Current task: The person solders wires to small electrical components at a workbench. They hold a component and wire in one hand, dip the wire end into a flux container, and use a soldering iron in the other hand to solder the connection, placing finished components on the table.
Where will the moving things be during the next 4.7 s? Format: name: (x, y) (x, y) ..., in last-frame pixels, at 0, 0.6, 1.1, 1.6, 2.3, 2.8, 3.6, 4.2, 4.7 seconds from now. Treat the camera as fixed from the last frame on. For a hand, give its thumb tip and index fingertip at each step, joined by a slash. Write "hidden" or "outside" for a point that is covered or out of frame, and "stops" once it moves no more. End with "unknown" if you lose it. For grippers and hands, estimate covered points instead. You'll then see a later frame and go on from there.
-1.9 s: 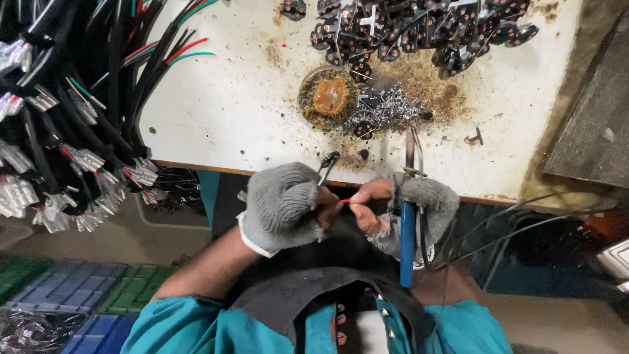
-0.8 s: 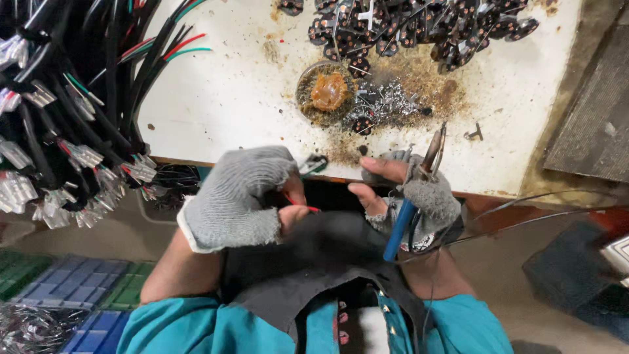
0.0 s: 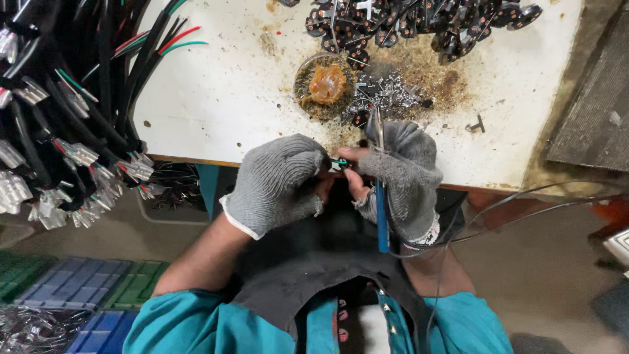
blue-handled soldering iron: (380, 182) (380, 181) (379, 183) (388, 206) (370, 222) (365, 219) (373, 231) (375, 228) (397, 212)
left hand: (326, 187)/(320, 172) (323, 175)/(322, 161) (321, 182)/(323, 162) (330, 168)/(325, 159) (323, 176)/(320, 160) (324, 181)/(318, 166) (323, 190)/(320, 174) (328, 185)/(321, 175) (323, 188)/(318, 179)
right hand: (351, 172)/(349, 150) (344, 171)/(355, 152) (346, 174)/(353, 151) (353, 216)/(362, 179) (360, 214)/(357, 204) (354, 212)/(359, 216) (357, 220)/(360, 215) (358, 219)/(356, 210) (367, 218)/(383, 193)

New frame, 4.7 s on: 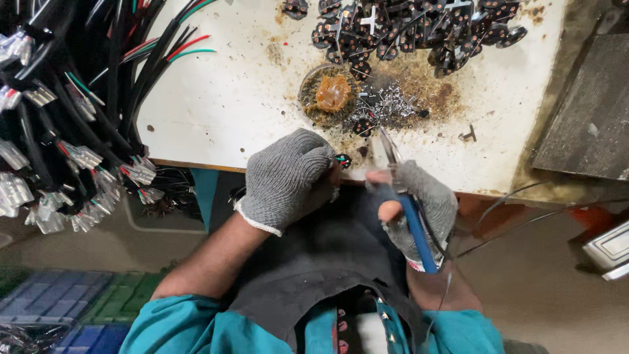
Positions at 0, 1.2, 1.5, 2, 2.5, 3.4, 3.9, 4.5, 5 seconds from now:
blue-handled soldering iron: (407, 201) (383, 193) (428, 188) (437, 193) (405, 193) (383, 192) (377, 184) (380, 187) (434, 173)
black cable with round switch plate attached: (336, 160) (335, 161) (339, 164) (343, 168) (341, 181) (336, 172) (333, 166) (330, 169) (330, 171)
left hand: (332, 178)/(328, 167) (333, 175)/(328, 167) (336, 182)/(332, 162) (336, 182)/(332, 172) (334, 195)/(331, 182) (327, 185)/(329, 176) (326, 188)/(324, 171) (325, 185)/(320, 176) (326, 178)/(314, 181)
right hand: (377, 207)/(392, 183) (361, 173)/(351, 163) (384, 182)/(410, 171) (390, 180)/(413, 172) (360, 196)/(369, 182) (349, 184)/(365, 191) (344, 179)/(360, 181) (343, 184)/(355, 176) (388, 166)/(407, 152)

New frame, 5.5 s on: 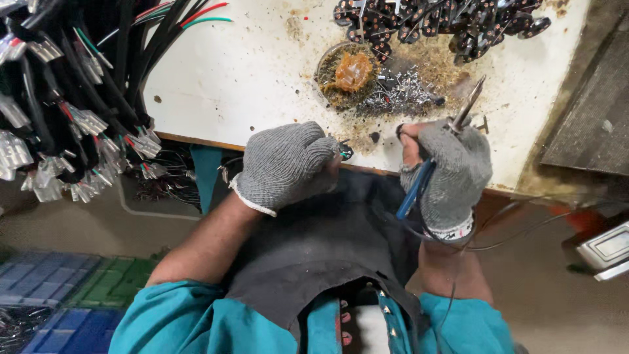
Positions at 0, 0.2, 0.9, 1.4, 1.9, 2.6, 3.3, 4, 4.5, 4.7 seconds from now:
blue-handled soldering iron: (436, 152) (429, 162) (435, 167) (419, 198) (414, 198) (400, 189) (401, 187) (411, 209) stops
round black switch plate with copper contacts: (401, 132) (398, 135) (400, 145) (379, 174) (374, 168) (361, 162) (361, 155) (402, 132) stops
left hand: (333, 169)/(325, 163) (336, 166)/(329, 158) (337, 166)/(329, 163) (335, 165)/(326, 161) (336, 165)/(326, 161) (335, 161)/(325, 159) (335, 156)/(327, 153) (337, 153)/(333, 148) (337, 153)/(339, 143) (338, 154)/(339, 142)
right hand: (400, 140)/(407, 135) (397, 147)/(405, 136) (398, 160)/(412, 138) (374, 181)/(395, 182) (369, 181)/(397, 180) (360, 174)/(378, 177) (361, 163)/(372, 163) (387, 198)/(391, 170) (383, 194)/(382, 178) (387, 195)/(384, 179)

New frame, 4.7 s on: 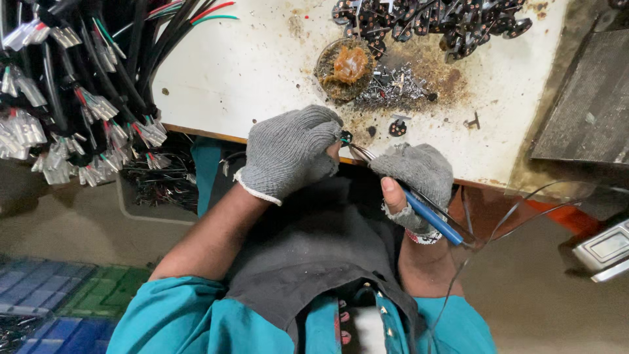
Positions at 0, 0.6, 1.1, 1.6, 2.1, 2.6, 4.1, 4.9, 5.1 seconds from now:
blue-handled soldering iron: (406, 195) (407, 196) (403, 201) (417, 165) (386, 166) (455, 179) (491, 189) (436, 189) (436, 203)
black cable with round switch plate attached: (340, 139) (341, 140) (341, 141) (342, 140) (302, 154) (462, 26) hidden hidden hidden
black cable with red and green wires: hidden hidden hidden hidden hidden hidden (365, 187) (354, 172) (348, 181)
left hand: (334, 143)/(335, 132) (335, 142)/(336, 133) (337, 143)/(337, 135) (338, 144)/(334, 139) (287, 179)/(286, 155) (463, 72)/(540, 14) (287, 199)/(281, 197) (355, 182)/(352, 172) (364, 187)/(365, 163)
right hand: (382, 181)/(379, 167) (383, 182)/(379, 169) (381, 189)/(381, 172) (379, 152)/(382, 148) (359, 155)/(358, 141) (417, 150)/(428, 149) (439, 183)/(433, 171) (391, 174)/(393, 173) (379, 181)/(383, 179)

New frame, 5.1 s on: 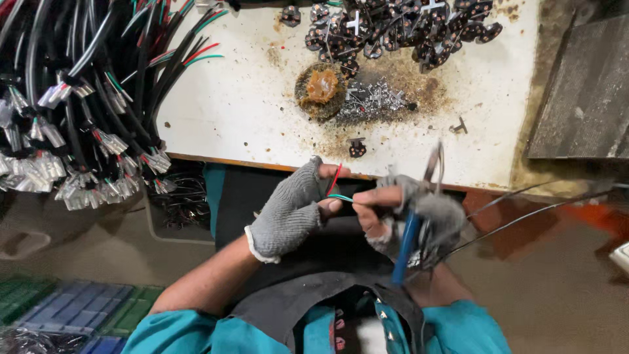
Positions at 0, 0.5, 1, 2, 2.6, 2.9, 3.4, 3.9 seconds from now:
blue-handled soldering iron: (415, 216) (408, 192) (405, 185) (401, 158) (380, 167) (410, 180) (399, 197) (392, 203)
black cable with red and green wires: (324, 199) (328, 191) (327, 186) (283, 92) (278, 111) (319, 156) (329, 153) (333, 151)
round black switch plate with copper contacts: (357, 148) (357, 148) (357, 148) (352, 128) (340, 145) (343, 150) (346, 145) (346, 146)
left hand: (339, 204)/(340, 181) (338, 192)/(332, 187) (340, 197)/(332, 187) (302, 95)/(288, 97) (299, 116)/(285, 116) (331, 162)/(316, 160) (336, 156)/(326, 153) (338, 154)/(327, 152)
right hand: (356, 197)/(361, 194) (352, 190)/(358, 190) (356, 190)/(365, 184) (366, 140)/(376, 138) (343, 159)/(356, 145) (374, 189)/(375, 158) (374, 196)/(384, 170) (372, 194)/(373, 179)

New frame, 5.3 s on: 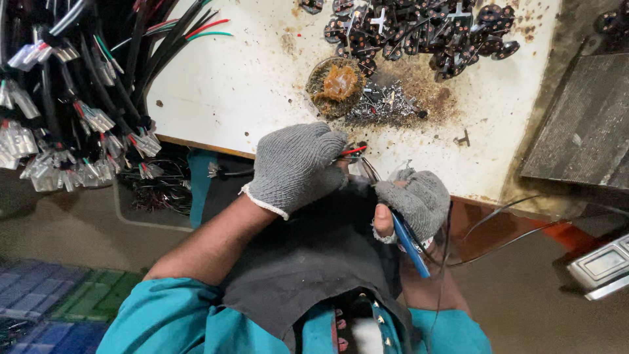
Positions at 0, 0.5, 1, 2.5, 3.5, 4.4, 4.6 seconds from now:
blue-handled soldering iron: (394, 215) (383, 214) (383, 216) (392, 213) (402, 176) stops
right hand: (375, 206)/(380, 188) (366, 205)/(368, 190) (366, 207)/(366, 191) (373, 199)/(379, 184) (379, 164)/(404, 145) (343, 169)/(403, 147) (349, 165)/(401, 147)

